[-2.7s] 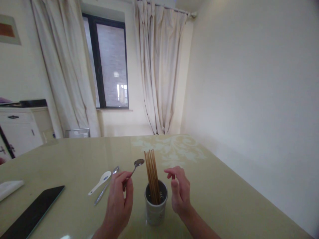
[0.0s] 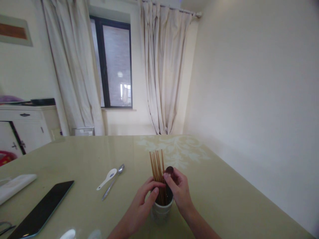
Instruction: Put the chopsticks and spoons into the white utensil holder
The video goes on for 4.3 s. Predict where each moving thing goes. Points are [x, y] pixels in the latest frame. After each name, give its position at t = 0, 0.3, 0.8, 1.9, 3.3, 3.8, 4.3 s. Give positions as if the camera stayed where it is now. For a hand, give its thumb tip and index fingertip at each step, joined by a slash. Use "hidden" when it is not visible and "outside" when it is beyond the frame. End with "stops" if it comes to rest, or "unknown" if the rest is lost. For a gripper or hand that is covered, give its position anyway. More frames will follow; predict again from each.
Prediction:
oval-bowled metal spoon: [114, 181] [114, 181] [114, 181] [123, 175] [146, 174] [148, 179] [147, 181]
left hand: [158, 188]/[163, 187] [158, 187]/[164, 185] [158, 188]/[164, 187] [117, 179]/[120, 180] [152, 179]/[151, 177] [153, 181]/[152, 176] [153, 181]/[151, 170]

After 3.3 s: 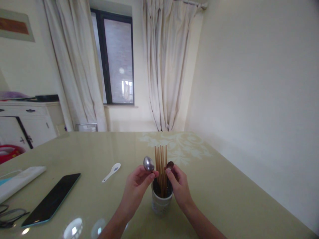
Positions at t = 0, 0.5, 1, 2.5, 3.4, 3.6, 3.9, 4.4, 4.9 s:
oval-bowled metal spoon: [150, 169] [152, 173] [151, 175] [156, 176] stops
white ceramic soup spoon: [113, 171] [113, 171] [113, 171] [123, 169] [139, 172] [142, 176] [154, 183] [161, 191] [159, 191]
left hand: [155, 173]/[154, 172] [156, 175]/[154, 171] [156, 175]/[153, 165] [119, 173]/[122, 174] [139, 169]/[135, 168] [141, 174]/[135, 168] [151, 179]/[152, 174] [157, 191]/[165, 186] [156, 185]/[161, 181]
right hand: [166, 168]/[165, 173] [166, 168]/[165, 174] [166, 169]/[165, 173] [165, 171]/[163, 176] [164, 172]/[162, 177] stops

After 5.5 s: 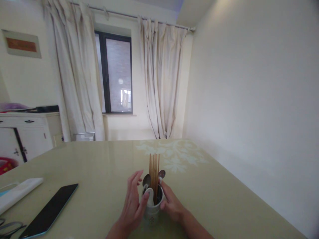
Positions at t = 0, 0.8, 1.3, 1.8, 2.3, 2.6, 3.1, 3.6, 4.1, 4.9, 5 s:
white utensil holder: [153, 207] [160, 191] [191, 176] [194, 174] stops
left hand: [145, 191]/[141, 172] [154, 195]/[152, 184] [150, 186]/[152, 196] [150, 187]/[151, 204] [155, 193]/[153, 195] [155, 206]/[156, 204] [153, 207]/[157, 205] [151, 204]/[152, 204] [151, 204]/[153, 203] unknown
right hand: [161, 208]/[152, 177] [156, 197]/[160, 177] [185, 173]/[191, 167] [191, 170]/[204, 166] [135, 227]/[134, 197] [131, 215]/[131, 200] [137, 208]/[136, 198] [140, 202]/[141, 199] [139, 201]/[142, 197] [144, 182]/[146, 194] [145, 181]/[146, 193]

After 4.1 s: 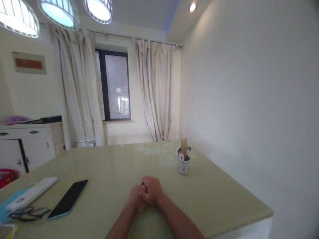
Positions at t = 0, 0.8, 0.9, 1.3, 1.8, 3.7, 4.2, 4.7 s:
white utensil holder: [184, 166] [184, 166] [184, 166] [184, 166] [184, 166] [140, 186] [142, 182] [142, 183]
bunch of wooden chopsticks: [184, 148] [184, 148] [184, 148] [184, 148] [184, 148] [93, 162] [125, 164] [124, 183]
right hand: [139, 190]/[141, 187] [143, 175]/[145, 186] [143, 174]/[145, 184] [145, 173]/[146, 182] [169, 162]/[173, 158] [134, 199]/[136, 176] [138, 194]/[140, 174] [138, 193]/[140, 174]

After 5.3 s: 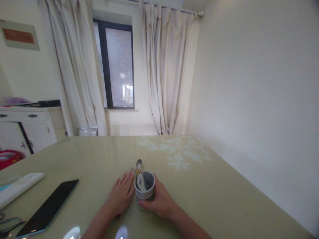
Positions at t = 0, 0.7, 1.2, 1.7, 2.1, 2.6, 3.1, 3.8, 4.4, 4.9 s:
white utensil holder: [146, 189] [146, 188] [145, 189] [144, 195] stops
bunch of wooden chopsticks: [137, 175] [124, 197] stops
round-bowled metal spoon: [140, 167] [140, 167] [140, 167] [140, 167] [150, 171] [171, 159] [157, 166] [129, 172] [133, 176] [135, 175]
oval-bowled metal spoon: [134, 173] [138, 171] [116, 165] [130, 178] [127, 189] stops
left hand: [133, 187]/[134, 177] [138, 170]/[139, 173] [110, 161]/[113, 156] [132, 175]/[131, 174] [135, 182]/[136, 177] [139, 188]/[146, 184] [137, 180]/[143, 172] [121, 175]/[127, 177] [125, 180]/[127, 182] [139, 173]/[145, 171]
right hand: [139, 206]/[142, 178] [135, 207]/[143, 177] [135, 208]/[143, 179] [143, 200]/[148, 179] [158, 188]/[150, 171] [179, 167]/[181, 154] [165, 170]/[166, 159] [161, 176]/[153, 174] [151, 183]/[145, 182] [148, 188]/[144, 179]

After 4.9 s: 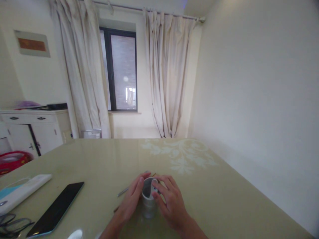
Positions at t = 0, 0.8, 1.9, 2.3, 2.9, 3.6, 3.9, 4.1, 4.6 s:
white utensil holder: [149, 199] [149, 199] [156, 201] [172, 190] [165, 200] stops
white ceramic soup spoon: [154, 188] [167, 166] [129, 177] [132, 175] stops
single wooden chopstick: hidden hidden hidden hidden [151, 180] [188, 173] [175, 179] [172, 181] [169, 180]
left hand: [142, 177]/[149, 174] [143, 182]/[151, 180] [123, 179]/[125, 180] [134, 181]/[136, 180] [146, 187]/[144, 193] [149, 190]/[152, 181] [151, 187]/[154, 180] [146, 185]/[147, 183] [144, 191]/[144, 195]
right hand: [152, 193]/[148, 183] [177, 172]/[171, 162] [157, 210]/[154, 181] [172, 192]/[168, 174] [169, 204]/[160, 181] [196, 166]/[189, 172] [174, 171]/[171, 177] [170, 172]/[169, 180] [168, 173]/[165, 174]

